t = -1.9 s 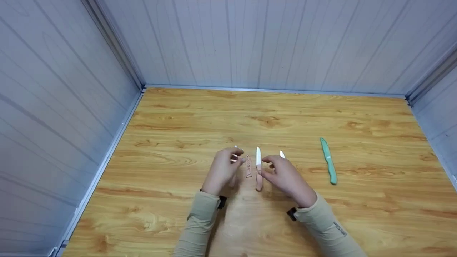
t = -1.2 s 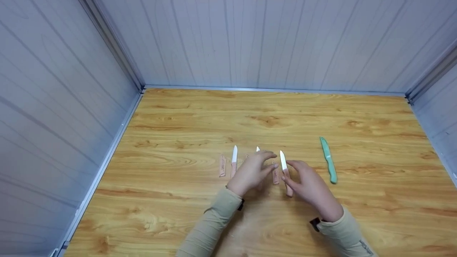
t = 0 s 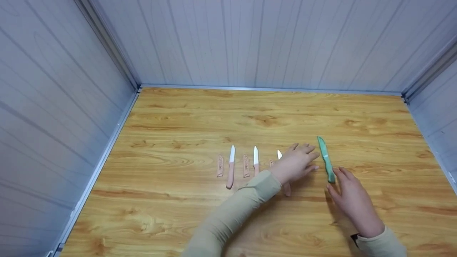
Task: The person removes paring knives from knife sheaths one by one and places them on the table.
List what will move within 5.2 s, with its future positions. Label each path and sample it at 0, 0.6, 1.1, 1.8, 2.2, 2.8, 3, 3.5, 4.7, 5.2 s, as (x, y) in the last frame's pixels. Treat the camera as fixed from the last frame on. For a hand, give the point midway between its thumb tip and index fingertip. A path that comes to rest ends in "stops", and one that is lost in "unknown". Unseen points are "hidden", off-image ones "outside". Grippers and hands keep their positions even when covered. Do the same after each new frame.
paring knife with green handle: (327, 161) (327, 161) (327, 161) (327, 161) (327, 160) (326, 158) (327, 158) (328, 158) (332, 153) (333, 153)
right hand: (328, 176) (326, 176) (323, 176) (320, 172) (322, 168) (325, 164) (326, 164) (327, 163) (332, 158) (335, 157)

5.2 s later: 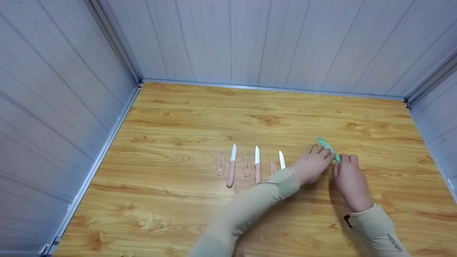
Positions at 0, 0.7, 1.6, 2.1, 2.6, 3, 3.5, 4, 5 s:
paring knife with green handle: (336, 156) (329, 158) (320, 168) (310, 172) (303, 173) (300, 172) (298, 170) (294, 170) (293, 166)
green knife sheath: (324, 144) (315, 146) (305, 158) (295, 164) (287, 169) (286, 169) (281, 169) (281, 169) (279, 166)
left hand: (327, 159) (324, 165) (309, 170) (301, 173) (291, 171) (286, 168) (277, 167) stops
right hand: (337, 159) (331, 163) (319, 170) (309, 173) (303, 174) (299, 172) (298, 169) (295, 169) (294, 167)

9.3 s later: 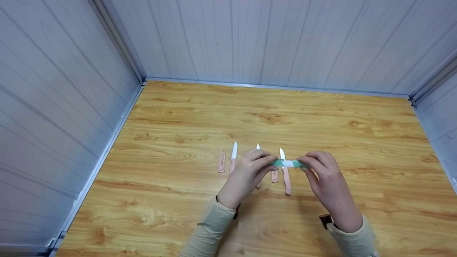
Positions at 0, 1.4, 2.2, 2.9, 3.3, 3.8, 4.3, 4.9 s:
paring knife with green handle: (295, 163) (297, 163) (298, 163) (300, 164) (301, 164) (307, 163) (305, 163) (299, 161)
green knife sheath: (275, 163) (276, 163) (275, 163) (275, 164) (274, 163) (268, 161) (260, 159) (253, 162)
left hand: (275, 162) (276, 162) (276, 162) (275, 162) (274, 162) (268, 160) (260, 158) (255, 160)
right hand: (297, 163) (299, 163) (300, 163) (301, 163) (303, 162) (310, 162) (307, 164) (297, 162)

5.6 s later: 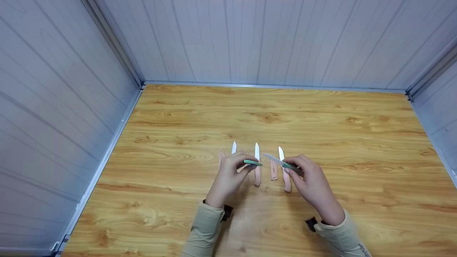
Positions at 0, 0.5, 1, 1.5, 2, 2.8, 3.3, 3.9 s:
paring knife with green handle: (284, 164) (274, 166) (265, 168) (250, 171) (229, 170) (210, 163) stops
green knife sheath: (252, 163) (250, 163) (237, 163) (218, 170) (206, 169) (198, 166) (199, 161) (198, 160)
left hand: (255, 163) (248, 160) (236, 159) (215, 165) (202, 164) (194, 162) (195, 157) (194, 157)
right hand: (282, 164) (271, 167) (262, 167) (246, 170) (226, 168) (207, 162) stops

